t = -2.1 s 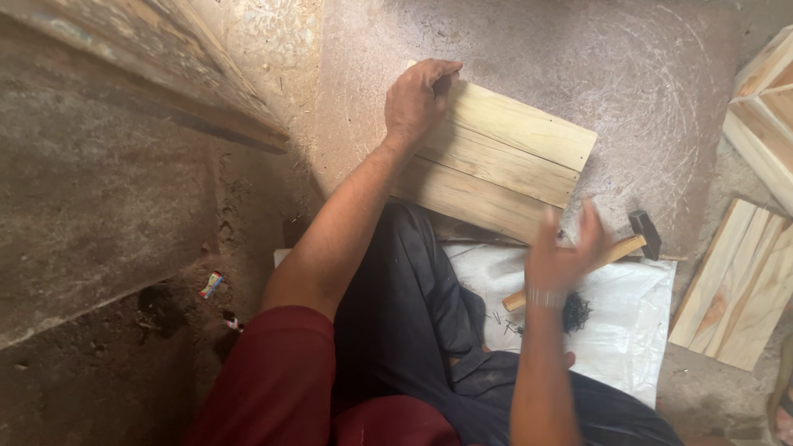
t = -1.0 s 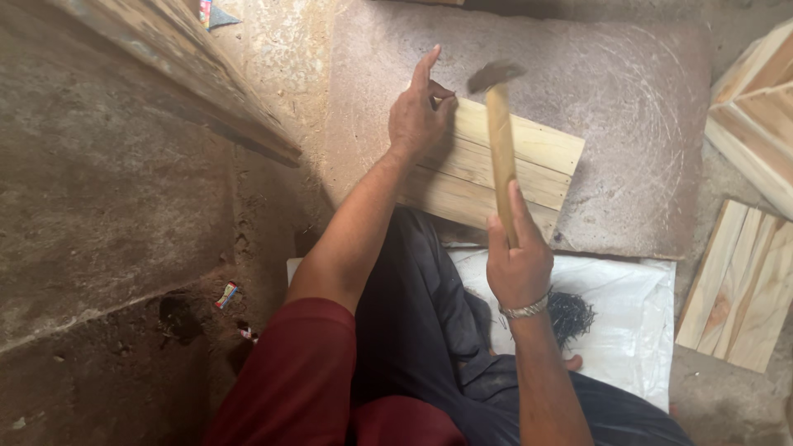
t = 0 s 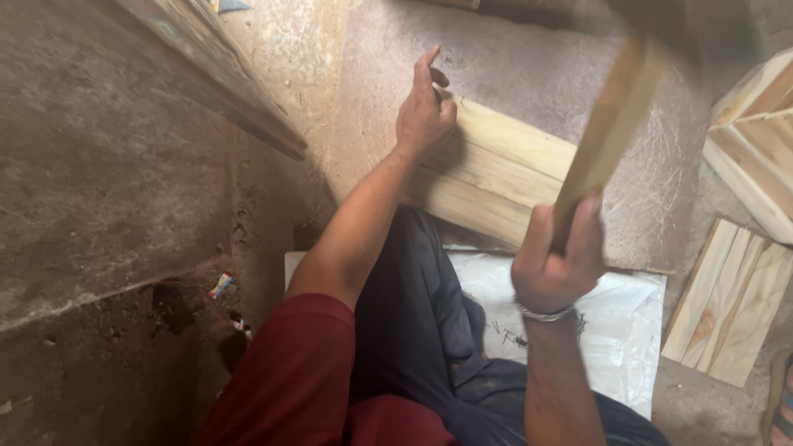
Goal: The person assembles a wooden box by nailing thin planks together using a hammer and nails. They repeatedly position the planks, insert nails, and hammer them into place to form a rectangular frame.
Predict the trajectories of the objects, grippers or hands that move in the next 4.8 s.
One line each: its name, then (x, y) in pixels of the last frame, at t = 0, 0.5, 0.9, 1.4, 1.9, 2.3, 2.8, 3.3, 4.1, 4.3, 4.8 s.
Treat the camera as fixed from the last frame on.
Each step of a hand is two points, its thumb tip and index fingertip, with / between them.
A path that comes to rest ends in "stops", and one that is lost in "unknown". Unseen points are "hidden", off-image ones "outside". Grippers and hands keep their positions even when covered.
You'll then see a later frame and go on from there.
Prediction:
wooden-handled hammer: (613, 118) (606, 157) (523, 126) (594, 314) (569, 319) (559, 320) (561, 316) (565, 297) (569, 295) (577, 295) (594, 295)
wooden box with plank bottom: (489, 171) (491, 170) (494, 169) (525, 195) (644, 285) outside outside outside outside outside hidden
left hand: (442, 104)/(432, 45) (438, 101)/(430, 58) (437, 99)/(428, 58) (449, 117)/(420, 93) (547, 149)/(519, 90) (667, 323)/(677, 256) outside outside outside outside outside
right hand: (537, 213)/(564, 187) (518, 206)/(535, 192) (499, 212)/(526, 181) (547, 343)/(583, 333) (528, 339)/(556, 321) (528, 338)/(548, 315) (528, 334)/(544, 314) (533, 321)/(545, 301) (533, 314)/(543, 295) (533, 310)/(530, 291) (557, 315)/(563, 295)

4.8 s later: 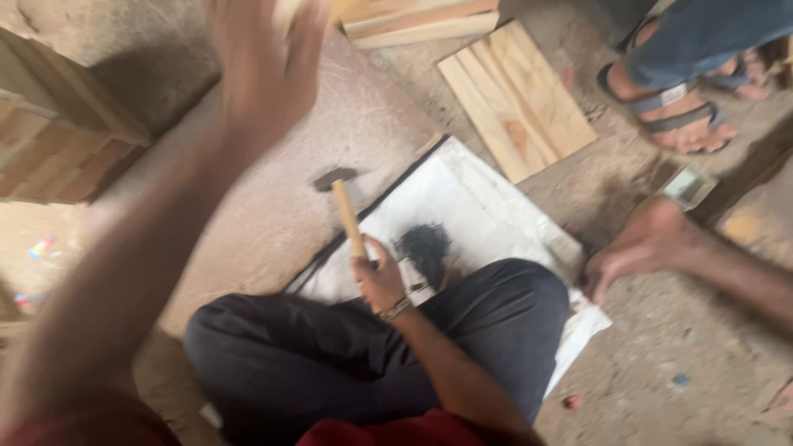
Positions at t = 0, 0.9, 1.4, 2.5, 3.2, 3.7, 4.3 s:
wooden-handled hammer: (349, 223) (384, 215) (372, 203) stops
open rectangular wooden frame: (304, 12) (251, 195) (226, 191) (238, 224) stops
set of thin wooden planks: (517, 102) (517, 102) (517, 102) (501, 114) (507, 130) (317, 237) (236, 313)
left hand: (320, 22)/outside (240, 277)/(234, 266) (226, 274)/(216, 259) (481, 174)/(469, 171) (450, 203)/(450, 176) (285, 275)/(308, 245) (211, 313)/(243, 267)
right hand: (353, 259)/(364, 236) (387, 255)/(399, 237) (376, 202)/(388, 168) (540, 122)/(568, 128) (586, 183)/(590, 157) (382, 260)/(368, 223) (312, 360)/(275, 351)

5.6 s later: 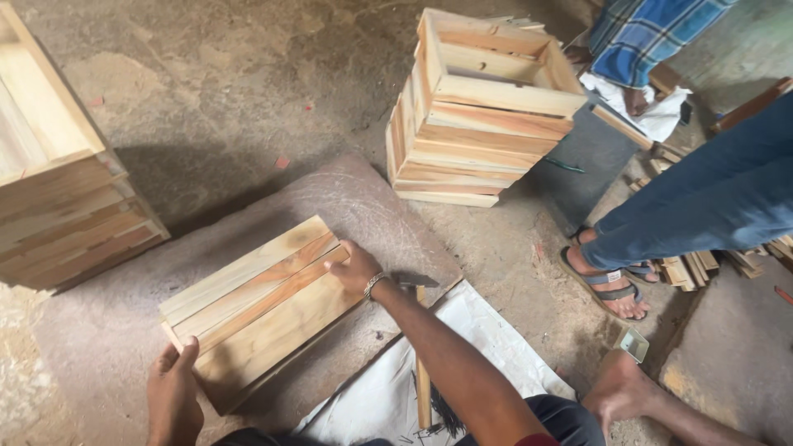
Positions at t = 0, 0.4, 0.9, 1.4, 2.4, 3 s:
open rectangular wooden frame: (266, 341) (266, 341) (266, 341) (263, 362) (277, 328) (258, 293)
set of thin wooden planks: (263, 301) (268, 306) (279, 314) (342, 324) (486, 308) (486, 308)
left hand: (191, 339)/(196, 334) (211, 325)/(201, 323) (229, 334)/(207, 337) (215, 358)/(169, 355) (293, 282)/(285, 262) (212, 327)/(181, 322)
right hand: (328, 262)/(343, 239) (338, 278)/(356, 259) (354, 279)/(364, 276) (423, 317)/(422, 321) (463, 337)/(489, 335) (420, 366)/(424, 346)

